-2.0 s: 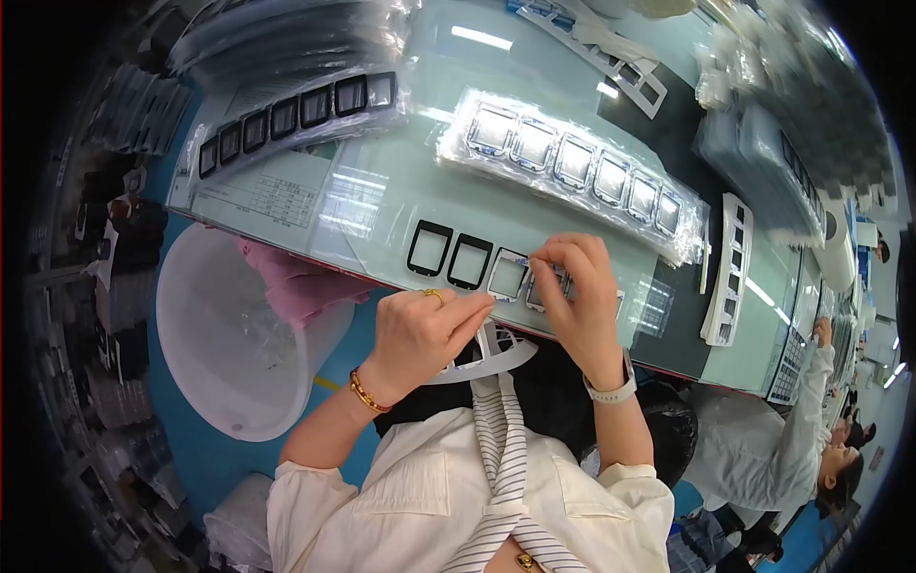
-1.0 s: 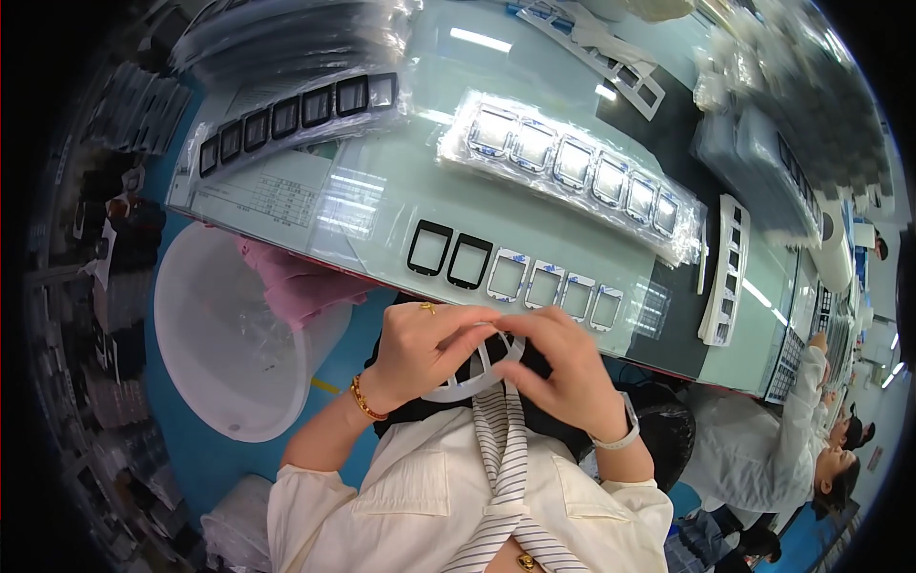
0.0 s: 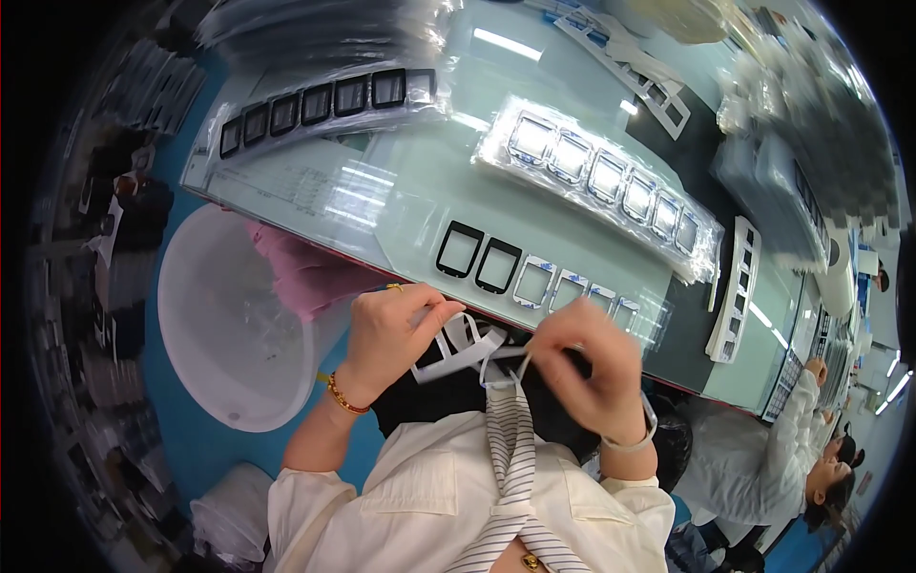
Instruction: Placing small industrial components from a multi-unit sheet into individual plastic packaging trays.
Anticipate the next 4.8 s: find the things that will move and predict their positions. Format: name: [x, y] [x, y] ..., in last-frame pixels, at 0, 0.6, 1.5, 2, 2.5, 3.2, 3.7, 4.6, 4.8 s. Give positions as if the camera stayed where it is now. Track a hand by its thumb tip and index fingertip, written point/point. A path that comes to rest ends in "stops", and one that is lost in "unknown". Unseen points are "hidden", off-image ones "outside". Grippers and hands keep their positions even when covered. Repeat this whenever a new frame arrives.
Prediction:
white die-cut backing strip: [458, 352] [474, 345] [468, 356] [472, 357] [474, 357] [472, 370] [493, 348] [488, 342] [488, 342]
white adhesive frame: [504, 368] [500, 269] stops
left hand: [450, 307]/[439, 307] [475, 312]/[477, 295] [493, 318]/[499, 302] [493, 313]/[498, 300] [492, 312]/[497, 300] [490, 337]/[492, 316] [489, 350]/[480, 305] [469, 334]/[474, 325] [471, 335]/[474, 325]
right hand: [535, 351]/[539, 346] [530, 257]/[534, 254] [527, 260]/[532, 256] [530, 253]/[527, 241] [539, 275]/[512, 247] [544, 311]/[519, 286] [523, 334]/[521, 314] [506, 326]/[500, 323] [514, 328]/[503, 321]

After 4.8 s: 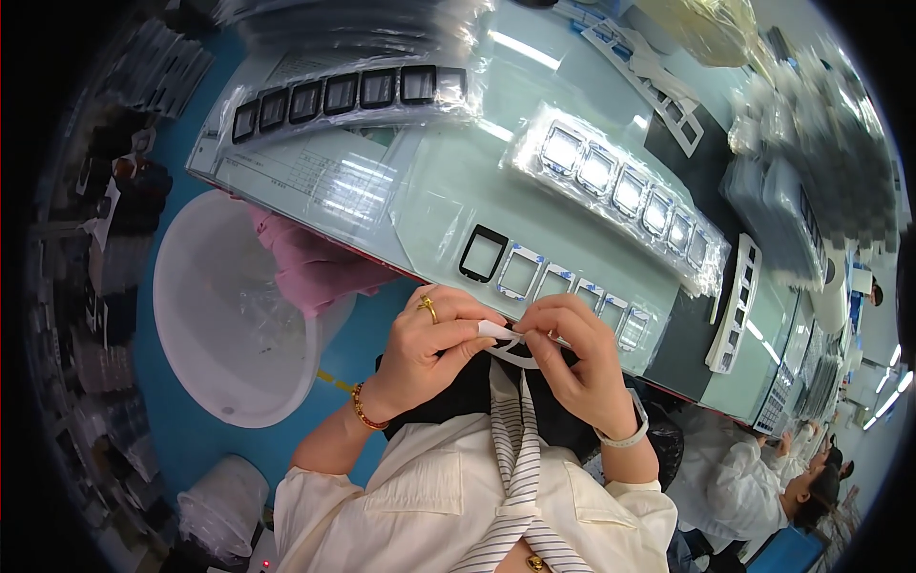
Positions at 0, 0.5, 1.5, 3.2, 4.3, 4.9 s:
white die-cut backing strip: [507, 347] [497, 352] [441, 356] [452, 360] [508, 372] hidden
white adhesive frame: hidden [501, 343] [484, 258] stops
left hand: [489, 339]/[493, 330] [482, 342]/[481, 333] [457, 302]/[462, 286] [474, 303]/[485, 287] [489, 363]/[503, 353] [227, 210]/[227, 206]
right hand: [533, 334]/[524, 327] [528, 340]/[527, 333] [514, 242]/[518, 239] [515, 242]/[519, 235] [521, 374]/[507, 302] [659, 422]/[663, 420]

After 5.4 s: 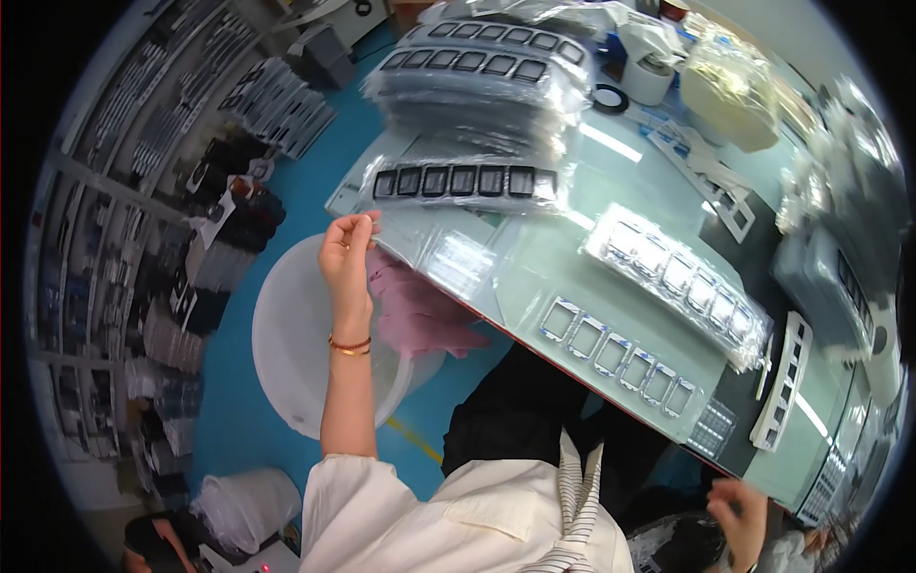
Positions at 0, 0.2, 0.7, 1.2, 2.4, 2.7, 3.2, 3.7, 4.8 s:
clear sheet of six frames with white adhesives: [624, 360] [624, 360] [624, 360] [624, 360] [624, 360] [620, 362] [683, 283] [671, 276] [688, 283]
white adhesive frame: [585, 338] [585, 338] [585, 338] [585, 338] [585, 338] [582, 337] [643, 255] [634, 249] [651, 256]
white adhesive frame: [558, 319] [558, 319] [558, 319] [558, 319] [558, 319] [555, 321] [614, 238] [607, 231] [623, 238]
transparent cover film: hidden hidden [624, 292] [649, 339] [630, 358] [629, 361] [690, 282] [676, 274] [688, 280]
clear sheet of six black frames: [451, 180] [451, 180] [451, 180] [451, 180] [451, 180] [451, 180] [451, 180] [451, 180] [473, 236]
left hand: [362, 220]/[365, 221] [428, 230]/[428, 229] [509, 287]/[517, 278] [525, 321]/[534, 304] [538, 334]/[541, 278] [539, 336]/[536, 265] [593, 229]/[588, 182] [582, 217]/[584, 187] [519, 272]/[531, 226]
right hand: [705, 512]/[709, 502] [686, 398]/[687, 371] [710, 323]/[711, 312] [760, 369]/[758, 361] [683, 397]/[710, 378] [688, 413]/[695, 421] [756, 327]/[751, 345] [742, 320]/[735, 335] [675, 391]/[677, 395]

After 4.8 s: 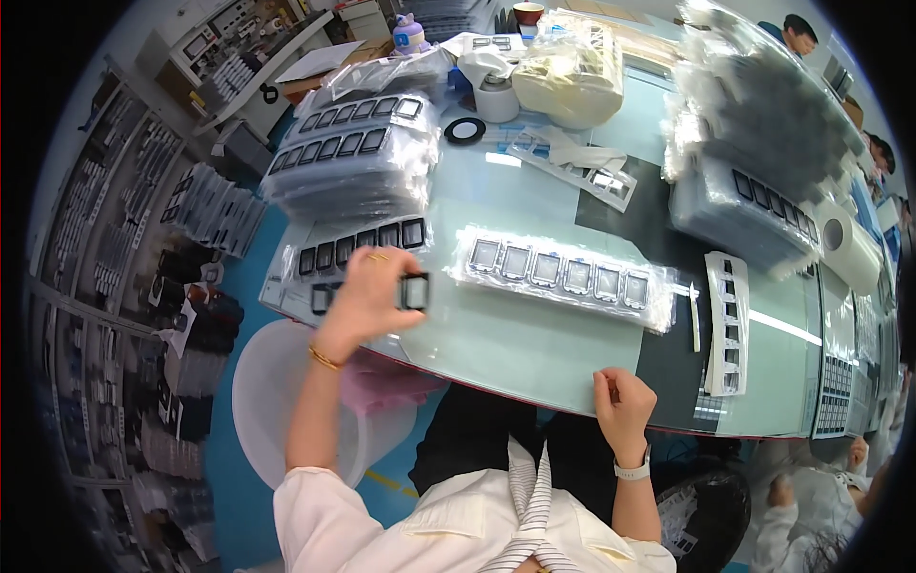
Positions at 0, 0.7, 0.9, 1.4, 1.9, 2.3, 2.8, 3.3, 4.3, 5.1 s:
clear sheet of six black frames: [369, 294] [482, 342] [479, 342] [383, 245] [490, 345] [524, 358] [524, 357] [525, 356] [529, 364] [529, 364]
transparent protective film: hidden hidden hidden hidden hidden [526, 356] [533, 361] [537, 362] [322, 336] hidden
left hand: [413, 312]/[409, 271] [455, 336]/[446, 304] [416, 340]/[410, 297] [317, 265]/[321, 253] [425, 339]/[432, 303] [453, 329]/[449, 307] [603, 410]/[610, 403] [602, 404]/[606, 399] [309, 303]/[320, 291] [257, 305]/[274, 291]
right hand: [600, 375]/[605, 378] [566, 397]/[572, 394] [566, 397]/[570, 392] [573, 391]/[576, 390] [582, 382]/[584, 383] [623, 384]/[623, 391] [620, 413]/[623, 410] [623, 410]/[627, 410] [638, 385]/[648, 394] [664, 376]/[669, 377]

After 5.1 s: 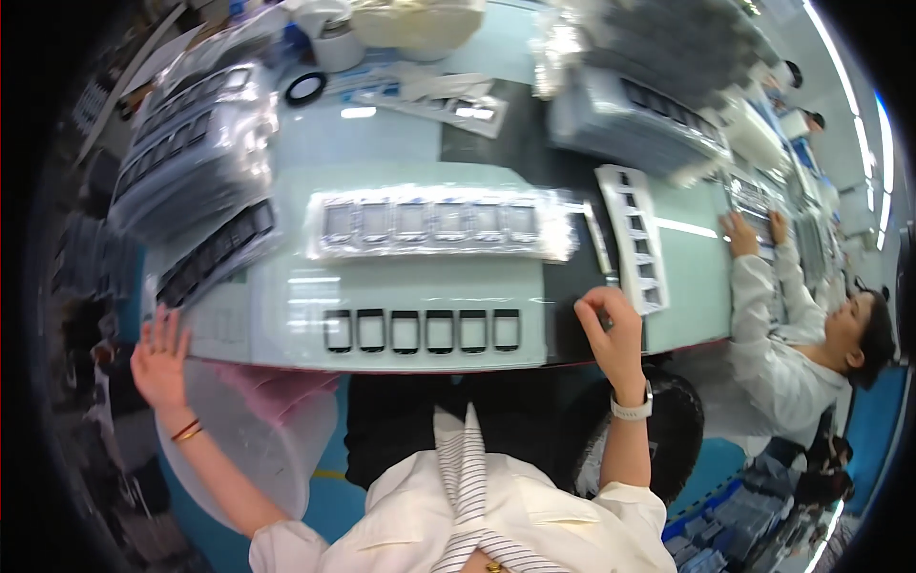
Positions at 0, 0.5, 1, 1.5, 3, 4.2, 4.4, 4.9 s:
white die-cut backing strip: [637, 238] [644, 237] [444, 408] [458, 406] [459, 411] [460, 405] stops
left hand: [143, 350]/[152, 328] [121, 354]/[122, 331] [374, 359]/[383, 305] [448, 390]/[467, 362] [497, 376]/[501, 360] [492, 371]/[508, 354] [492, 371]/[508, 353] [492, 376]/[516, 355]
right hand: [583, 306]/[589, 306] [655, 262]/[662, 257] [497, 423]/[473, 414] [499, 374]/[499, 359] [531, 314]/[532, 313] stops

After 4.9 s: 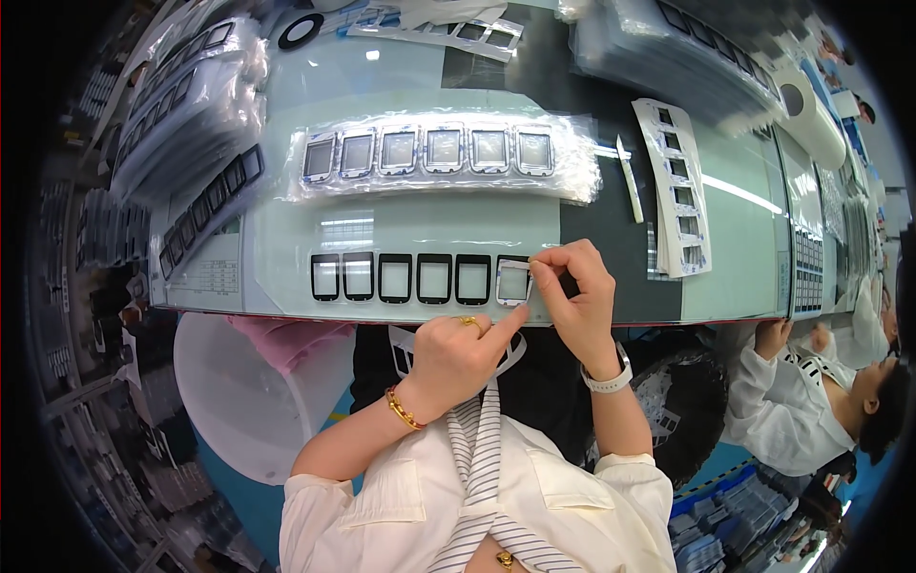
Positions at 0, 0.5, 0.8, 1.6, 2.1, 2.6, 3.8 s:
white die-cut backing strip: [455, 362] [462, 370] [462, 373] [476, 373] [449, 388] [441, 370] [446, 370]
white adhesive frame: hidden hidden hidden hidden [471, 365] [480, 282] [477, 282]
left hand: [492, 334]/[520, 312] [500, 324]/[505, 296] [502, 319]/[500, 285] [486, 349]/[484, 311] [453, 340]/[449, 336] [462, 334]/[459, 320] [471, 334]/[472, 315]
right hand: [536, 264]/[541, 261] [536, 263]/[540, 255] [534, 264]/[535, 255] [524, 342]/[516, 332] [496, 352]/[491, 349] [502, 266]/[505, 263] [500, 267]/[502, 261]

